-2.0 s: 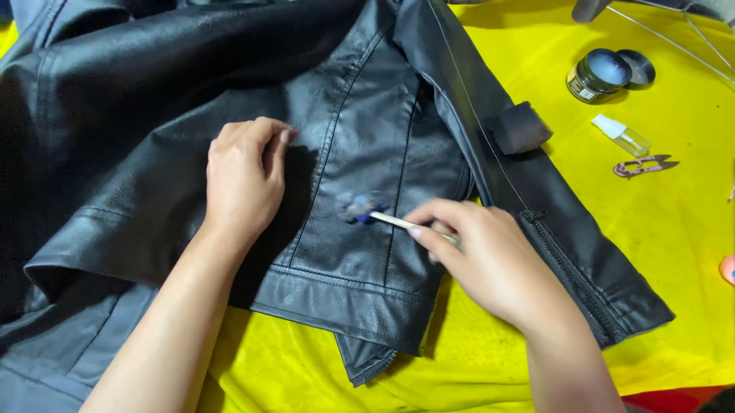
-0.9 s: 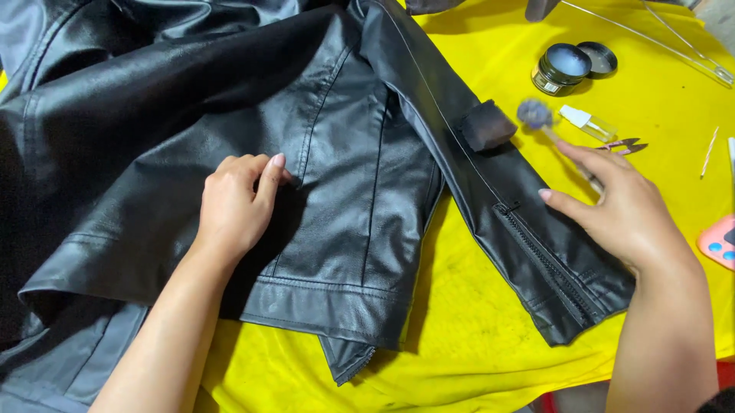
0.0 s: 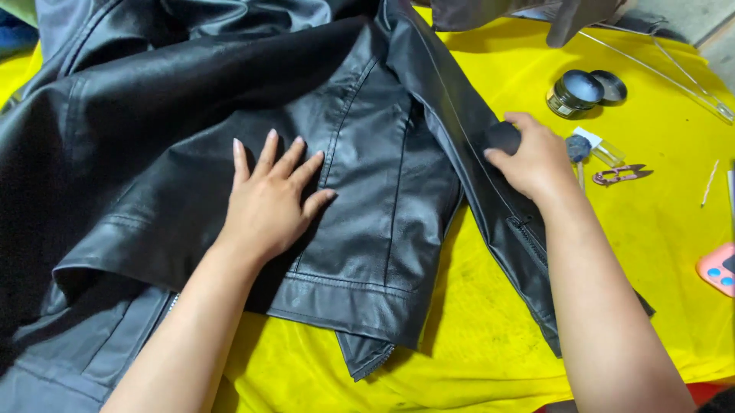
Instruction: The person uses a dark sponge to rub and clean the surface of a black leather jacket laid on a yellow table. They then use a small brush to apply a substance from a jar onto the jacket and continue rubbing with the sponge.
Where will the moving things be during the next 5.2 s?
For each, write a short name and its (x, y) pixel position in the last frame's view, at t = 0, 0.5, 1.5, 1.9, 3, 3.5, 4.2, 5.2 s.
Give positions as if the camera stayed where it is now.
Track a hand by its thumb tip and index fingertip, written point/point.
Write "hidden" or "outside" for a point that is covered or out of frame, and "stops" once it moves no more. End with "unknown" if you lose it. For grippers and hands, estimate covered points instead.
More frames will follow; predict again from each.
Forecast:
dark sponge: (503, 140) (343, 171) (329, 205) (333, 207) (367, 178) (355, 177) (348, 159) (324, 199)
left hand: (332, 192)/(322, 156) (311, 185)/(302, 143) (309, 189)/(314, 155) (307, 187)/(311, 155) (299, 183)/(300, 151) (294, 175)/(297, 147) (301, 180)/(309, 154) (303, 180)/(309, 153)
right hand: (489, 145)/(513, 109) (342, 180)/(334, 152) (330, 211)/(326, 180) (334, 212)/(328, 183) (349, 182)/(355, 134) (354, 190)/(349, 173) (345, 170)/(337, 147) (326, 214)/(319, 197)

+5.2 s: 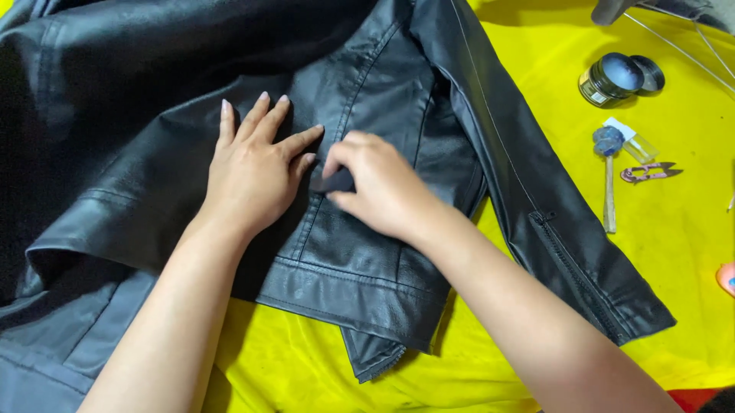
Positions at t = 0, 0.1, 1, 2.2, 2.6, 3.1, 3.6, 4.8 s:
dark sponge: (334, 179) (330, 199) (356, 267) (373, 186) (337, 246) (331, 215) (366, 182) (373, 176)
left hand: (312, 156)/(319, 126) (312, 156)/(319, 127) (313, 156)/(318, 127) (314, 156)/(319, 125) (313, 157)/(318, 126) (315, 154)/(322, 124) (301, 147)/(311, 118) (311, 142)/(315, 118)
right hand: (336, 195)/(329, 176) (329, 214)/(325, 198) (356, 279)/(347, 271) (366, 204)/(360, 186) (340, 260)/(321, 246) (326, 231)/(319, 206) (384, 194)/(339, 174) (374, 206)/(371, 165)

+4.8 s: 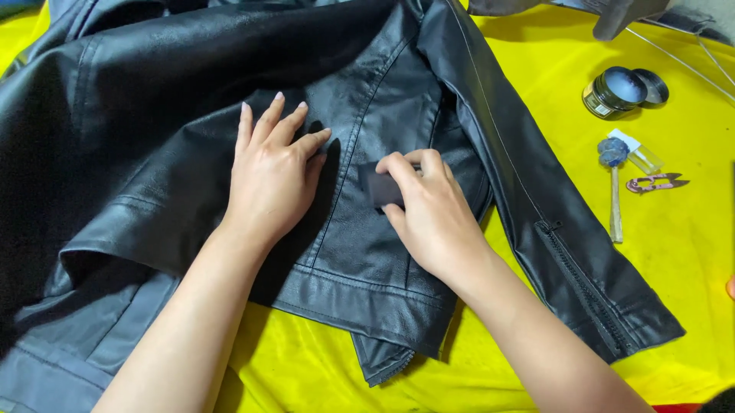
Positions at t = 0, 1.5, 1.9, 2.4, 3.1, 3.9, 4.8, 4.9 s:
dark sponge: (382, 186) (357, 131) (331, 275) (520, 262) (673, 311) (633, 290) (493, 172) (514, 160)
left hand: (323, 153)/(327, 130) (291, 146)/(309, 114) (275, 139)/(298, 108) (361, 296)/(393, 209) (546, 388)/(580, 352) unknown
right hand: (383, 214)/(380, 175) (355, 145)/(349, 115) (332, 285)/(307, 271) (535, 275)/(505, 211) (699, 308)/(654, 266) (630, 286)/(587, 271) (474, 182)/(489, 172) (491, 176)/(507, 163)

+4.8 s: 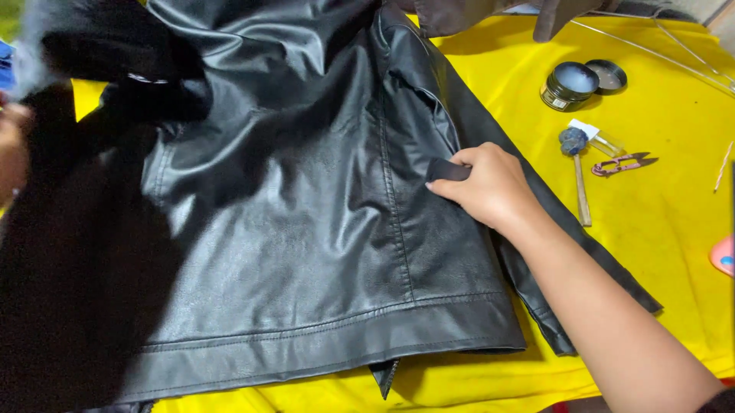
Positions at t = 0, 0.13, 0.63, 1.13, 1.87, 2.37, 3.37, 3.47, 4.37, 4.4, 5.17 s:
black leather jacket: (281, 195) (287, 195) (283, 194) (289, 194) (280, 190) (284, 172) (262, 194) (262, 194) (262, 201) (261, 201) (230, 201)
dark sponge: (448, 172) (465, 158) (426, 146) (411, 121) (425, 111) (521, 95) (382, 253) (373, 258) (391, 317) (394, 320) (240, 173)
left hand: (34, 115)/(24, 109) (28, 117)/(14, 110) (131, 138)/(79, 149) (142, 137)/(82, 149) (159, 11)/(153, 36) outside (70, 277)/(16, 248) (59, 237)/(25, 185) (220, 344)/(269, 287) (237, 366)/(270, 293) (106, 141)/(91, 117)
right hand: (431, 183)/(447, 172) (445, 176)/(462, 162) (400, 160)/(425, 141) (387, 128)/(421, 112) (408, 117)/(419, 117) (525, 57)/(512, 89) (357, 268)/(366, 237) (346, 277)/(351, 247) (366, 349)/(359, 297) (369, 350)/(363, 295) (229, 193)/(237, 160)

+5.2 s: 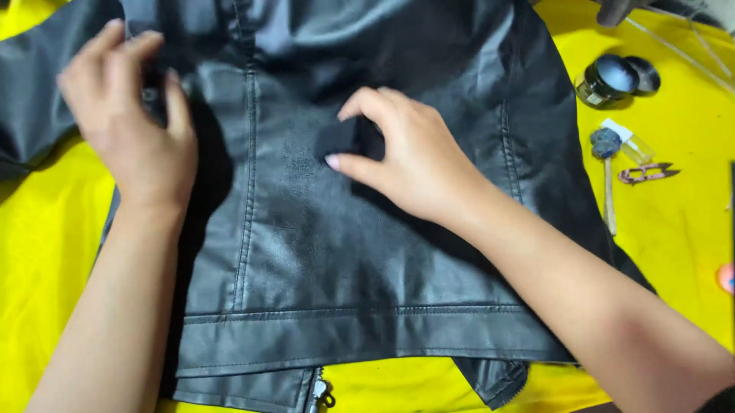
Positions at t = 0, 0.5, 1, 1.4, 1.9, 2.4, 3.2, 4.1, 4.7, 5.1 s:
dark sponge: (348, 140) (287, 163) (306, 175) (264, 147) (306, 296) (277, 156) (284, 219) (285, 181) (275, 209) (293, 121)
left hand: (164, 76)/(156, 41) (169, 77)/(143, 79) (185, 108)/(201, 91) (182, 98)/(196, 68) (180, 97)/(190, 68) (212, 105)/(199, 67) (238, 101)/(240, 80) (234, 122)/(249, 84) (227, 125)/(248, 81) (229, 126)/(247, 84)
right hand: (333, 161)/(345, 123) (303, 174)/(274, 152) (294, 196)/(285, 160) (267, 166)/(252, 131) (310, 322)/(290, 299) (285, 169)/(265, 143) (269, 248)/(282, 194) (281, 206)/(266, 185) (274, 225)/(260, 210) (284, 128)/(282, 106)

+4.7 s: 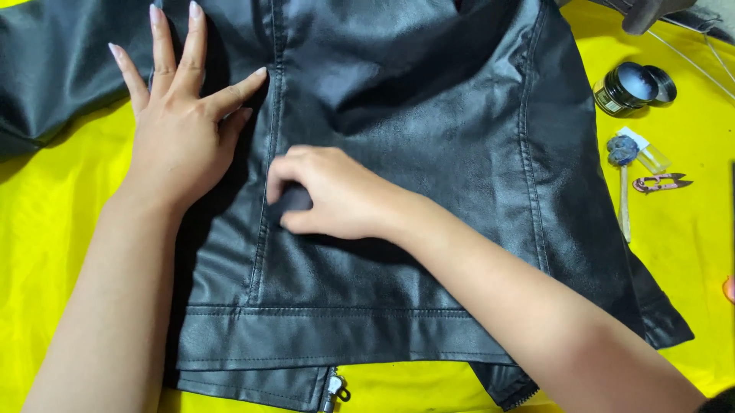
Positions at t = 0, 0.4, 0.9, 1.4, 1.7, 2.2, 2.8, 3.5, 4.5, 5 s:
dark sponge: (289, 203) (311, 115) (305, 91) (302, 137) (292, 193) (297, 211) (414, 214) (656, 301) (637, 267) (561, 293)
left hand: (244, 115)/(268, 71) (246, 116)/(267, 74) (251, 106)/(260, 63) (248, 111)/(261, 67) (250, 112)/(261, 67) (252, 111)/(263, 66) (250, 114)/(262, 67) (420, 333)/(453, 252) (295, 96)/(299, 19) unknown
right hand: (288, 219)/(274, 203) (301, 121)/(301, 99) (300, 97)/(300, 75) (308, 149)/(293, 128) (292, 210)/(274, 198) (300, 222)/(283, 202) (391, 230)/(393, 195) (669, 297)/(686, 270) (628, 267)/(632, 230) (543, 303)/(553, 270)

